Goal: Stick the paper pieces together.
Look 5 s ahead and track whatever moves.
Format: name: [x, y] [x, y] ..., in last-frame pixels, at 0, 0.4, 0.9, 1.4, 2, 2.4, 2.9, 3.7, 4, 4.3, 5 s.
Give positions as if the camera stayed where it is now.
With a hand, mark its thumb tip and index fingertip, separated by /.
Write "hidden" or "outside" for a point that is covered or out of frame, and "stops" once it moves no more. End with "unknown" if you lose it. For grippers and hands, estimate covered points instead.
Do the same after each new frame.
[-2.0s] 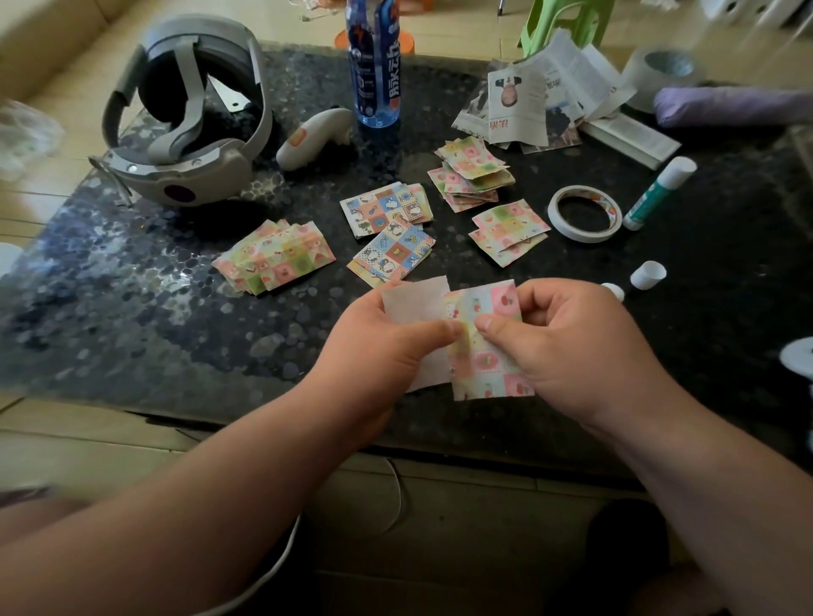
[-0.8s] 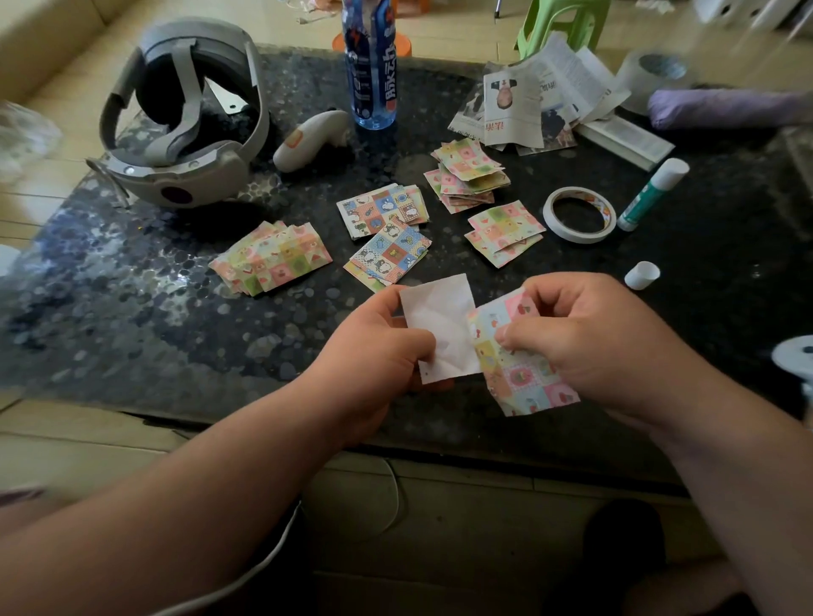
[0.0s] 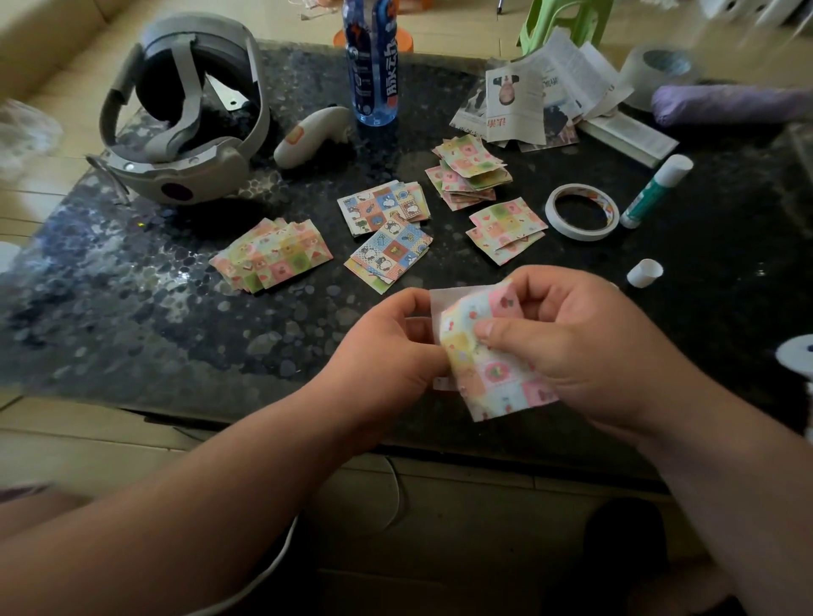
pastel patchwork paper piece: [497, 352] [498, 339] [518, 318] [508, 332] [514, 338] [501, 337] [513, 339] [518, 342] [518, 343] [517, 341] [510, 342]
white-backed paper piece: [460, 333] [470, 324] [469, 320] [468, 327] [478, 328] [483, 329] [491, 330] [501, 329] [500, 328] [500, 327] [493, 333]
left hand: [468, 367]/[470, 313] [465, 364]/[471, 305] [467, 358]/[466, 305] [440, 306]/[448, 304] [450, 315]/[456, 312] [456, 315]/[470, 317] [460, 312]/[476, 314] [464, 310]/[482, 308] [465, 311]/[484, 312] [465, 314]/[483, 313] [460, 309]/[471, 318]
right hand: [478, 327]/[478, 320] [485, 316]/[478, 307] [504, 290]/[500, 284] [491, 308]/[489, 309] [493, 303]/[496, 307] [483, 310]/[470, 301] [497, 302]/[490, 294] [505, 292]/[491, 295] [503, 296]/[491, 299] [503, 296]/[491, 301] [492, 299]/[483, 301]

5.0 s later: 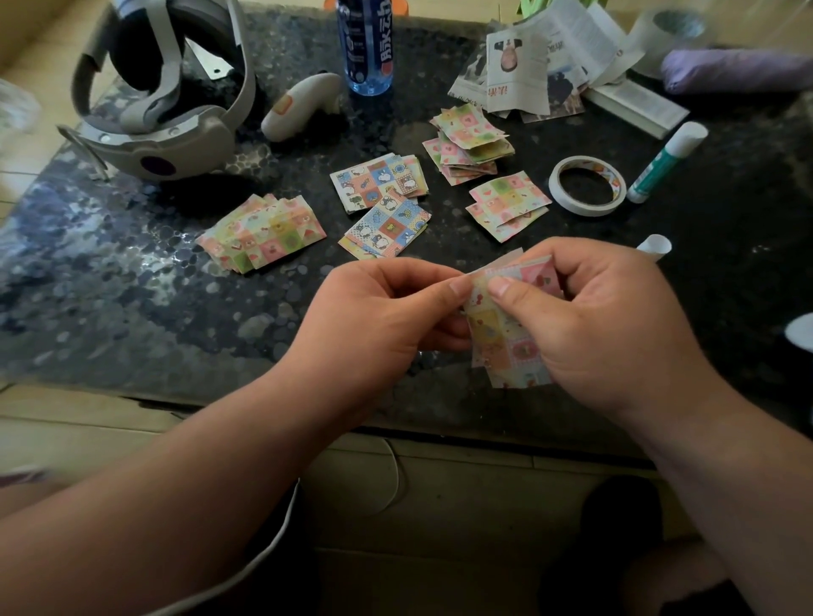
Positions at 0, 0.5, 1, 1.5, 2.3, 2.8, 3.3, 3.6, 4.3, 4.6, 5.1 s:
pastel patchwork paper piece: [514, 321] [512, 322] [498, 299] [494, 278] [492, 279] [491, 278] [487, 265] [488, 263] [491, 261] [487, 266] [482, 264]
left hand: [462, 287]/[473, 296] [460, 291]/[472, 297] [445, 276]/[455, 282] [452, 278]/[470, 290] [454, 290]/[468, 303] [457, 295]/[470, 310] [471, 307]/[484, 323] [473, 305]/[487, 328] [481, 316]/[491, 328] [483, 320]/[489, 341] [490, 332]/[493, 345]
right hand: [496, 276]/[486, 278] [491, 281]/[490, 292] [485, 286]/[480, 295] [491, 291]/[481, 287] [489, 287]/[487, 293] [487, 288]/[492, 298] [495, 282]/[512, 300] [495, 281]/[512, 297] [484, 291]/[510, 297] [486, 292]/[510, 300] [490, 285]/[509, 292]

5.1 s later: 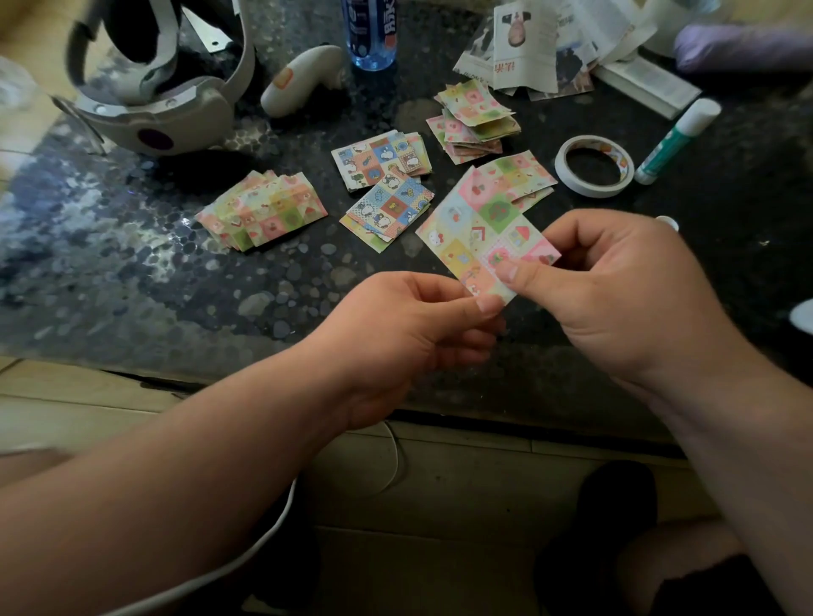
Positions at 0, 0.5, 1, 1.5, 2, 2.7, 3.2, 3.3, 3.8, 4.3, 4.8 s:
pastel patchwork paper piece: [486, 239] [484, 230] [492, 218] [490, 212] [489, 214] [485, 227] [490, 258] [488, 255] [489, 300] [502, 300] [491, 271]
left hand: [494, 308]/[497, 321] [493, 303]/[489, 317] [484, 271]/[469, 297] [481, 265]/[468, 292] [464, 236]/[473, 268] [434, 200]/[492, 236] [455, 258]/[448, 219] [454, 263]/[455, 255] [473, 269]/[472, 283] [459, 263]/[475, 283] [446, 245]/[466, 265]
right hand: [494, 260]/[514, 268] [495, 263]/[510, 261] [494, 272]/[501, 251] [485, 273]/[498, 230] [484, 280]/[493, 242] [510, 254]/[497, 239] [544, 236]/[514, 236] [523, 224]/[506, 242] [496, 266]/[498, 270] [500, 250]/[505, 256] [494, 257]/[508, 257]

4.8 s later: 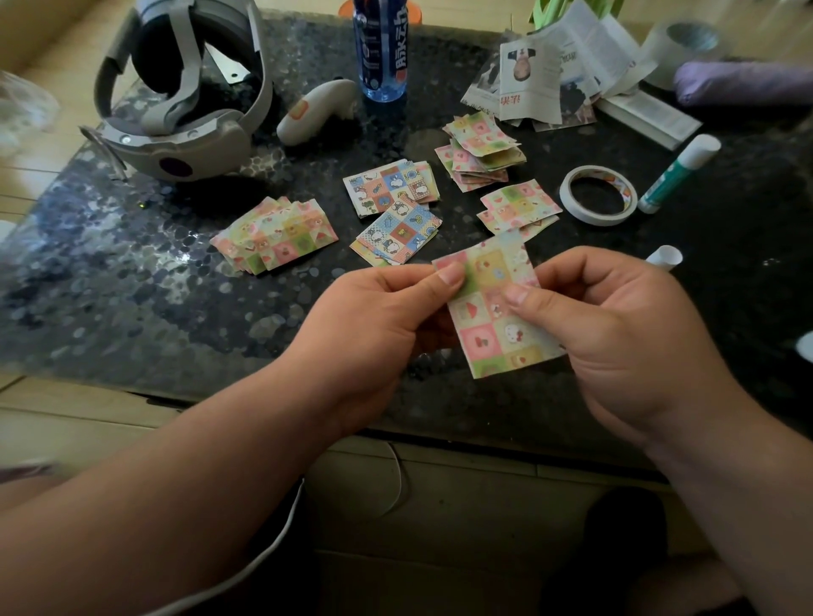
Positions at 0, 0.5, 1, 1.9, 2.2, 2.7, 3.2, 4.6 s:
pastel patchwork paper piece: [499, 304] [505, 300] [505, 295] [503, 293] [490, 301] [491, 299] [499, 257] [500, 234]
left hand: [455, 277]/[474, 296] [470, 292]/[483, 310] [479, 302]/[488, 317] [482, 304]/[507, 328] [480, 298]/[494, 301] [452, 264]/[473, 283] [462, 246]/[482, 298] [483, 274]/[472, 302]
right hand: [502, 291]/[516, 291] [509, 280]/[521, 278] [511, 275]/[527, 272] [509, 278]/[526, 273] [507, 288]/[515, 282] [505, 291]/[515, 276] [454, 304]/[445, 297] [486, 289]/[480, 280]

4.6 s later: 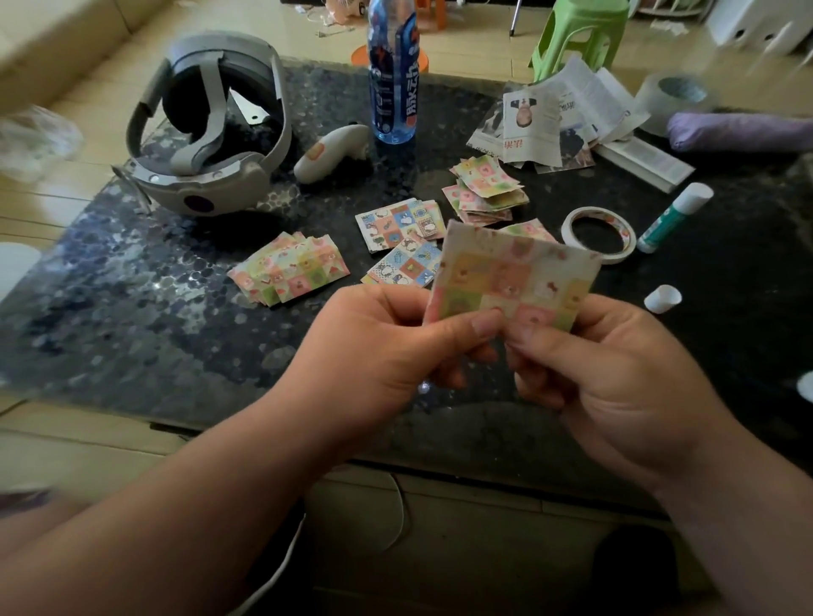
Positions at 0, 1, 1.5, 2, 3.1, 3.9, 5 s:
pastel patchwork paper piece: [511, 283] [499, 308] [492, 305] [476, 307] [457, 335] [468, 390] [469, 391]
left hand: [495, 321]/[483, 345] [446, 297]/[451, 297] [448, 297]/[454, 325] [502, 352]/[496, 367] [484, 378]/[485, 371] [504, 540]/[480, 441] [502, 512]/[483, 384]
right hand: [498, 334]/[491, 325] [498, 351]/[482, 367] [498, 338]/[491, 370] [488, 345]/[476, 348] [482, 348]/[494, 378] [495, 389]/[507, 422] [481, 495]/[468, 375]

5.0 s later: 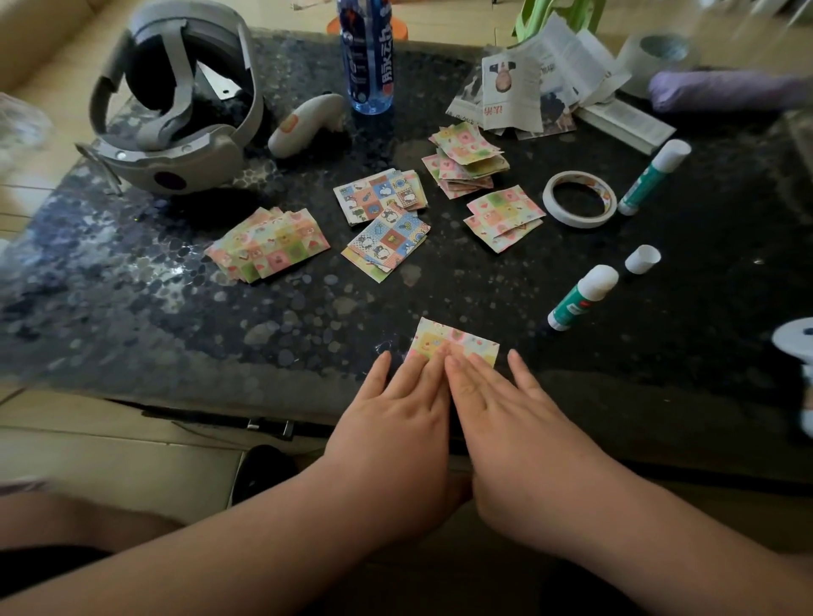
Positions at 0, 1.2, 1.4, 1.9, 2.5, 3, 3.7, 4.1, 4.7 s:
left hand: [483, 467]/[464, 348] [494, 462]/[462, 344] [497, 461]/[463, 346] [486, 445]/[453, 323] [472, 443]/[433, 320] [480, 459]/[432, 317] [428, 350]/[403, 322] [424, 339]/[404, 319] [439, 321]/[444, 330]
right hand: [465, 454]/[449, 339] [469, 454]/[451, 344] [473, 446]/[470, 337] [476, 442]/[470, 339] [441, 442]/[437, 331] [494, 459]/[480, 349] [459, 384]/[468, 352] [452, 379]/[475, 335] [436, 342]/[455, 365]

